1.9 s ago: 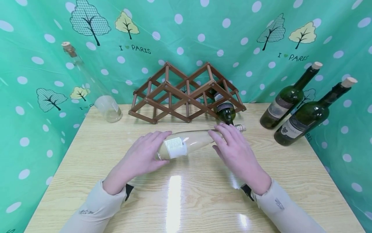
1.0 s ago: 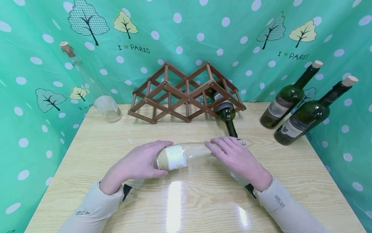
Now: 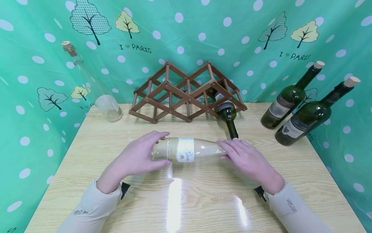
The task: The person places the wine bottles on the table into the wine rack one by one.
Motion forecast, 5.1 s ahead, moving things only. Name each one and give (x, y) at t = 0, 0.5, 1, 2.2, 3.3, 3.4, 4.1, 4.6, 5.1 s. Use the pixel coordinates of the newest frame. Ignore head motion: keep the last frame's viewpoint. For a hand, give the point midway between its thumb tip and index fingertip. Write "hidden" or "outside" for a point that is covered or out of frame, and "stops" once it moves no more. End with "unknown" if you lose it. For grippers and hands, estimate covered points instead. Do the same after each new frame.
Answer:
clear glass bottle with white and gold label: (194, 150) (199, 144) (207, 140) (220, 128) (229, 120) (230, 120) (230, 116) (230, 116) (224, 117)
left hand: (167, 149) (162, 143) (159, 143) (152, 142) (149, 146) (149, 146) unknown
right hand: (217, 150) (227, 149) (235, 146) (246, 140) (254, 136) (254, 135) (253, 134) (251, 135) (245, 136)

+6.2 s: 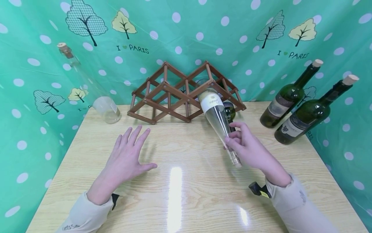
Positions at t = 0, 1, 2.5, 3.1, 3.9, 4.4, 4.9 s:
clear glass bottle with white and gold label: (215, 113) (211, 107) (207, 99) stops
right hand: (227, 131) (218, 121) (213, 111) (212, 110) (215, 111) (224, 113) (242, 113)

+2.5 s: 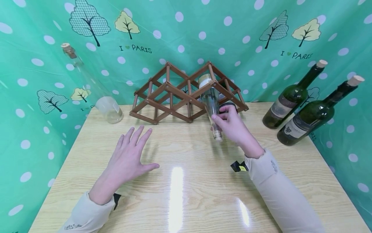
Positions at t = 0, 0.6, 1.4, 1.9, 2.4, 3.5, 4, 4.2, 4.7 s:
right hand: (216, 112) (215, 111) (218, 112) (227, 114) (245, 114) (315, 102) (329, 104) (325, 106) (320, 108)

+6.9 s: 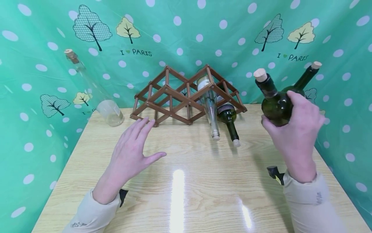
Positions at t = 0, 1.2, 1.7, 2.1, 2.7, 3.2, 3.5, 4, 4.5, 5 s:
dark green wine bottle with crest label: (278, 107) (252, 124) (237, 131) (227, 137) (220, 142) (217, 145) (213, 143) (194, 136) (183, 137) (176, 137)
left hand: (156, 139) (172, 140) (181, 142) (186, 145) (187, 146) (185, 146) (181, 144) (163, 141) (154, 146) (147, 149)
right hand: (277, 103) (231, 120) (215, 130) (205, 136) (198, 141) (197, 143) (200, 141) (212, 133) (221, 127) (236, 123)

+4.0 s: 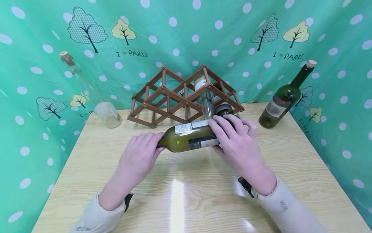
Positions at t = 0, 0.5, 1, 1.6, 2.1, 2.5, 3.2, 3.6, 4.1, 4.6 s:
dark green wine bottle with crest label: (191, 137) (181, 138) (174, 137) (170, 139) (169, 141) (170, 140) (173, 137) (176, 137) (180, 137) (183, 133)
left hand: (160, 142) (152, 147) (145, 150) (142, 154) (146, 158) (150, 159) (158, 162) (164, 163) (173, 165) (180, 162)
right hand: (209, 133) (218, 127) (233, 122) (243, 123) stops

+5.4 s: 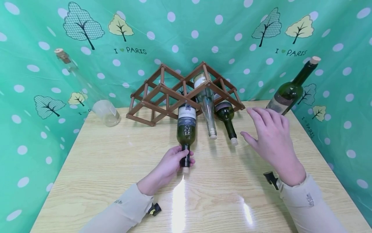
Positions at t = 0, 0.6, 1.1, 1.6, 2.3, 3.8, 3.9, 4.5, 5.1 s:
dark green wine bottle with crest label: (187, 124) (187, 117) (187, 112) stops
left hand: (187, 151) (189, 142) (189, 137) (190, 133) (189, 128) (175, 130) (173, 130) (168, 130) (162, 132)
right hand: (245, 123) (245, 123) (244, 124) (244, 124) (247, 121) (263, 109) (265, 109) (272, 105) (281, 104)

